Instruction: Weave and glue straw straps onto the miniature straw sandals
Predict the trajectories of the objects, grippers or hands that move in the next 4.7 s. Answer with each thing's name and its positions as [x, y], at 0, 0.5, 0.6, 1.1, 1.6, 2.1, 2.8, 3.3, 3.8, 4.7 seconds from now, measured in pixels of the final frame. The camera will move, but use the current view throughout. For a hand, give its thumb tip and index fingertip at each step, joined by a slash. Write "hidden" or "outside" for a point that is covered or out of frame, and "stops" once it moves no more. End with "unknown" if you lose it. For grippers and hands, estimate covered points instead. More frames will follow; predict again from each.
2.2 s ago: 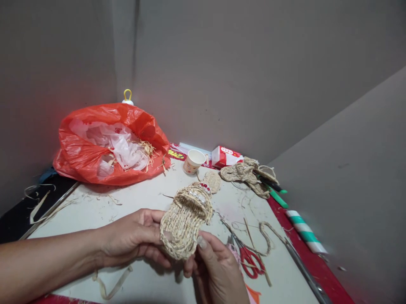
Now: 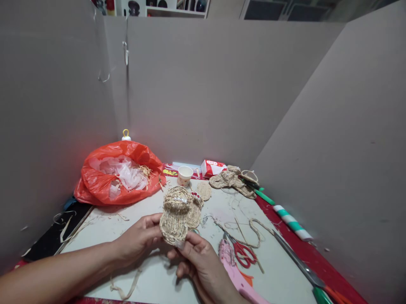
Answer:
miniature straw sandal with white pearl beads: [176, 215] [170, 222] [168, 225] [154, 206] [156, 206] [161, 210] [165, 222] [168, 230] [170, 234] [166, 232]
left hand: [174, 232]/[183, 234] [160, 210]/[176, 218] [161, 210]/[179, 222] [146, 190]/[166, 203] [151, 195]/[164, 204] [157, 200]/[168, 206] [161, 208]/[172, 216] [163, 214]/[172, 229] [167, 222]/[179, 226] [161, 216]/[163, 235]
right hand: [176, 240]/[170, 237] [174, 247]/[166, 242] [170, 251]/[161, 246] [177, 244]/[175, 241] [183, 254]/[178, 278] [184, 245]/[180, 237] [184, 243]/[178, 233] [178, 257]/[167, 253] [174, 253]/[167, 258] [171, 260]/[162, 247]

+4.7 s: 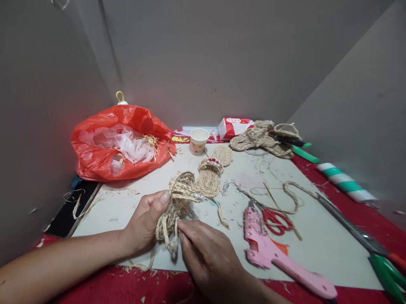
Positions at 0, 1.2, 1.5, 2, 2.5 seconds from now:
miniature straw sandal with white pearl beads: [177, 209] [180, 212] [180, 214] [174, 199] [172, 193]
left hand: [169, 193]/[175, 213] [171, 189]/[194, 203] [172, 191]/[194, 202] [165, 181]/[184, 188] [164, 177]/[177, 181]
right hand: [187, 238]/[174, 226] [185, 216]/[185, 249] [191, 210]/[186, 250] [218, 208]/[210, 221] [223, 234]/[216, 250]

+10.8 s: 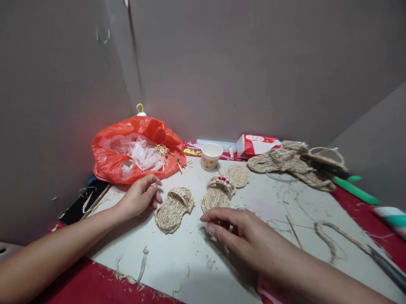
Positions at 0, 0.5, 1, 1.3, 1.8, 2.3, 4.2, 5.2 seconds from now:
left hand: [162, 186]/[161, 187] [171, 202]/[170, 191] [173, 201]/[169, 192] [173, 203]/[170, 195] [173, 205]/[171, 198] [170, 204]/[168, 194] unknown
right hand: [208, 227]/[202, 231] [189, 210]/[189, 215] [189, 215]/[188, 215] [186, 212]/[188, 219] [186, 212]/[193, 230] [185, 223]/[173, 205] [288, 218]/[297, 230] [230, 210]/[230, 218]

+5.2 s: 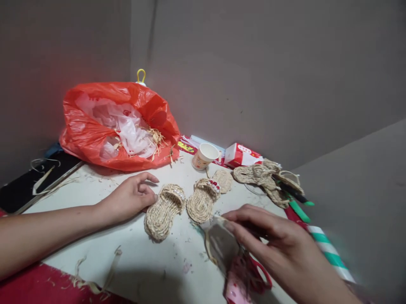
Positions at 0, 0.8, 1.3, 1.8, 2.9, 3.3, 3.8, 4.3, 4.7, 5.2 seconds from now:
miniature straw sandal with white pearl beads: [164, 211] [164, 211] [164, 211] [164, 211] [164, 211] [166, 208] [168, 206] [174, 239] [172, 245] [174, 253]
short braided straw strap: [209, 246] [209, 246] [209, 246] [209, 246] hidden hidden hidden [158, 233] [156, 239] [150, 245]
left hand: [161, 198]/[159, 185] [156, 199]/[157, 186] [157, 198]/[158, 185] [158, 198]/[159, 185] [159, 196]/[160, 187] [159, 202]/[160, 186] [158, 211]/[161, 181] [162, 222]/[169, 203] [165, 224]/[171, 215] [165, 234]/[177, 237]

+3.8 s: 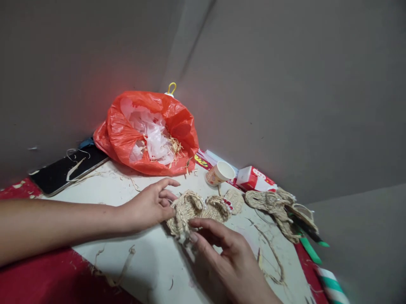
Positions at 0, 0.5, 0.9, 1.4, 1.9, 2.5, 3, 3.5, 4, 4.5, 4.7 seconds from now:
miniature straw sandal with white pearl beads: [184, 215] [191, 248] [187, 253] [190, 261] [184, 260] [184, 260] [188, 253] [182, 252] [176, 260] [171, 256] [175, 257]
short braided straw strap: hidden [175, 239] [171, 243] [165, 248] [163, 245] [164, 243] [173, 242] [169, 231] [170, 245] [168, 241] [170, 222]
left hand: [177, 217]/[182, 189] [185, 230]/[193, 213] [189, 232]/[195, 225] [192, 242]/[205, 248] [186, 241]/[197, 245] [188, 241]/[201, 239] [192, 237]/[195, 224] [192, 229]/[188, 224] [183, 238]/[186, 234] [189, 239]/[184, 234] [199, 235]/[186, 225]
right hand: [197, 232]/[193, 228] [209, 236]/[198, 222] [200, 239]/[189, 239] [200, 242]/[192, 248] [196, 240]/[188, 250] [195, 239]/[188, 247] [204, 238]/[198, 245] [210, 242]/[200, 228] [197, 239]/[194, 246] [186, 243]/[191, 246] [193, 238]/[195, 234]

